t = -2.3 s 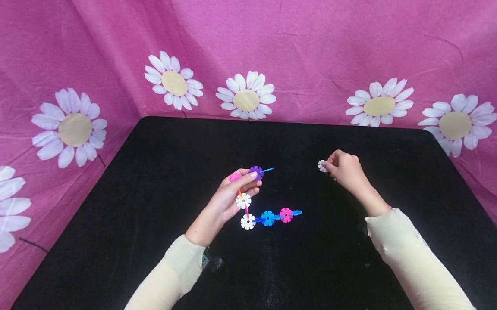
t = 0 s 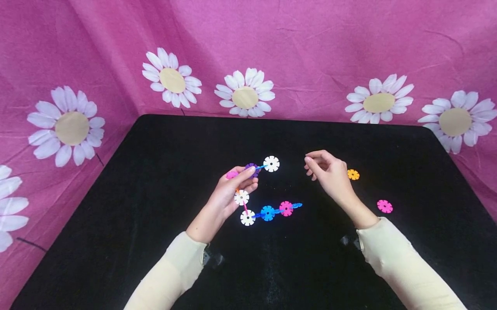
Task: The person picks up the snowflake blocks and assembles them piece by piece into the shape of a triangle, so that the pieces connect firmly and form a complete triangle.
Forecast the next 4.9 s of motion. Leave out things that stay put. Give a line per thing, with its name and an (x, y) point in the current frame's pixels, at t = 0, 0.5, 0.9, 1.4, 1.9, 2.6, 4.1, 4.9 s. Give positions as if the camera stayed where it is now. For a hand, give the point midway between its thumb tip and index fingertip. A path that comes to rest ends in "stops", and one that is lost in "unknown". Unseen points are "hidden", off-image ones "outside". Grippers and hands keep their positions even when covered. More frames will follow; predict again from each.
multicolored chain of snowflake blocks: (241, 197) (234, 195) (223, 193) (227, 197) (238, 202) (244, 206) stops
white snowflake block: (271, 164) (262, 160) (250, 157) (256, 161) (270, 169) (279, 175) stops
orange snowflake block: (353, 175) (352, 174) (352, 174) (345, 172) (315, 166) (296, 173) (291, 179) (291, 174)
left hand: (254, 169) (245, 166) (234, 163) (239, 166) (251, 173) (259, 177) stops
right hand: (307, 159) (349, 161) (352, 173) (346, 170) (319, 168) (300, 175) (293, 182) (293, 177)

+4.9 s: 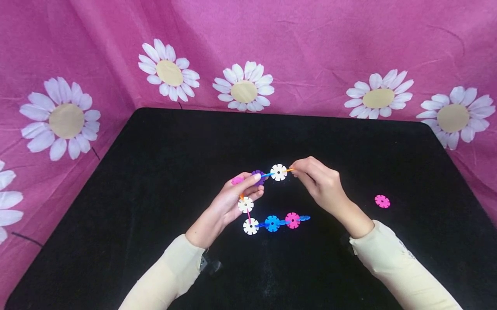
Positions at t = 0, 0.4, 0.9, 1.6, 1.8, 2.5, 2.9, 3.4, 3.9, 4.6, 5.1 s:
multicolored chain of snowflake blocks: (245, 204) (248, 206) (249, 212) (243, 213) (244, 213) (253, 204) (254, 204) stops
white snowflake block: (279, 172) (283, 172) (281, 175) (271, 179) (270, 176) (261, 161) (261, 162) (267, 165) stops
orange snowflake block: (291, 170) (295, 168) (292, 172) (283, 176) (281, 171) (268, 152) (269, 153) (274, 155) (277, 160) stops
pink snowflake block: (382, 201) (382, 201) (382, 201) (382, 201) (382, 201) (377, 195) (375, 192) (339, 162) (293, 156) (288, 156) (287, 155)
left hand: (259, 175) (260, 175) (265, 178) (278, 178) (278, 173) (267, 156) (269, 157) (274, 159) (276, 162) stops

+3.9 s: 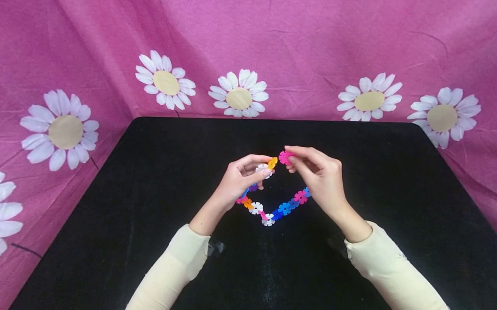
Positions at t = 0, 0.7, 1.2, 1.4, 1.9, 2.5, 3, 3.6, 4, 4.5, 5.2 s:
multicolored chain of snowflake blocks: (256, 208) (256, 208) (255, 207) (254, 207) (253, 206) (253, 201) (257, 199) (262, 200) (264, 201) (268, 200) (267, 204)
white snowflake block: (263, 171) (265, 172) (264, 171) (261, 169) (253, 165) (249, 162) (254, 163) (259, 170) (261, 172) (262, 176) (261, 177)
orange snowflake block: (273, 163) (273, 165) (272, 164) (269, 162) (259, 156) (254, 153) (259, 155) (265, 161) (267, 163) (266, 169) (265, 170)
pink snowflake block: (286, 158) (281, 158) (279, 156) (277, 154) (264, 146) (258, 142) (264, 146) (271, 152) (273, 155) (272, 161) (270, 159)
left hand: (271, 165) (273, 166) (272, 166) (269, 164) (260, 159) (255, 156) (261, 158) (266, 163) stops
right hand: (290, 156) (283, 156) (281, 154) (291, 148) (314, 159) (302, 173) (296, 166) (286, 166) (283, 167) (282, 168) (278, 171)

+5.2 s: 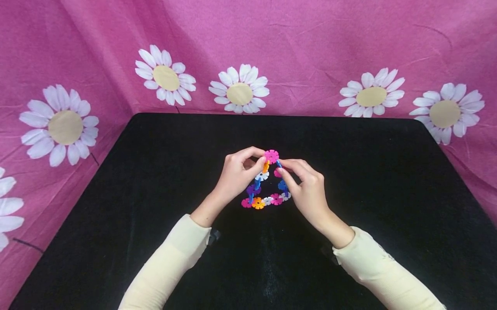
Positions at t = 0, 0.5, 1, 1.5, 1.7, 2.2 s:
left hand: (270, 159) (271, 159) (271, 161) (269, 160) (268, 161) (263, 171)

